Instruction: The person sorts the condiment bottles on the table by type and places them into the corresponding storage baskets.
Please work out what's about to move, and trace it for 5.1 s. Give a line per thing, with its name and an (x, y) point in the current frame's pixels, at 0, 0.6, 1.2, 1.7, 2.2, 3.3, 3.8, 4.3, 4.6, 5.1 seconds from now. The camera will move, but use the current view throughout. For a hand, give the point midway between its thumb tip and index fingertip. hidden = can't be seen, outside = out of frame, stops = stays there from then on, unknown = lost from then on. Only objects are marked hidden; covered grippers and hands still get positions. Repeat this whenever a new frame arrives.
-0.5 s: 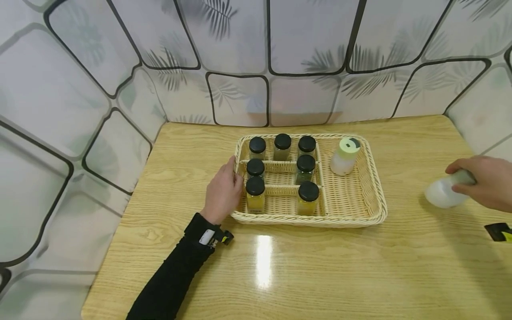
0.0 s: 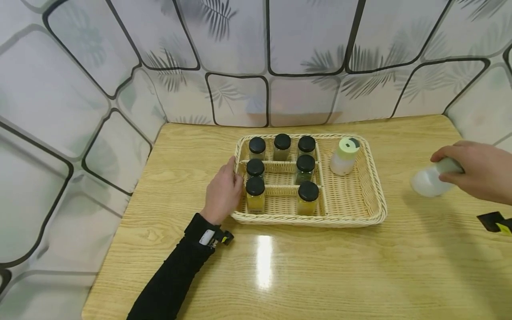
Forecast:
white shaker bottle with gray-blue lid: (436, 179) (419, 171) (389, 169) (362, 175) (351, 183) (346, 190) (345, 189) (349, 185) stops
right hand: (438, 169) (420, 163) (387, 161) (357, 169) (347, 178) (340, 185) (338, 187) (339, 177) (345, 170) (368, 161)

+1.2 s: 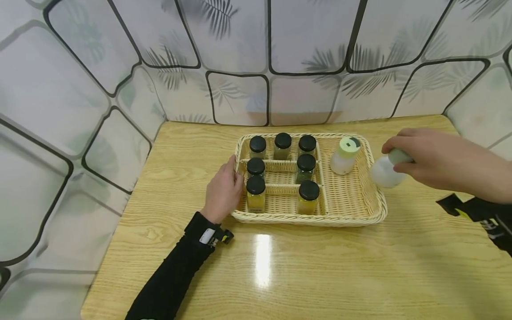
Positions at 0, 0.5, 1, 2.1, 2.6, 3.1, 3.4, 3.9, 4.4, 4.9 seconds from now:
white shaker bottle with gray-blue lid: (390, 169) (362, 174) (351, 182) (346, 189) (345, 189) (350, 184) stops
right hand: (388, 161) (358, 168) (347, 177) (341, 184) (339, 187) (339, 176) (346, 170) (368, 161) (373, 163) (368, 167)

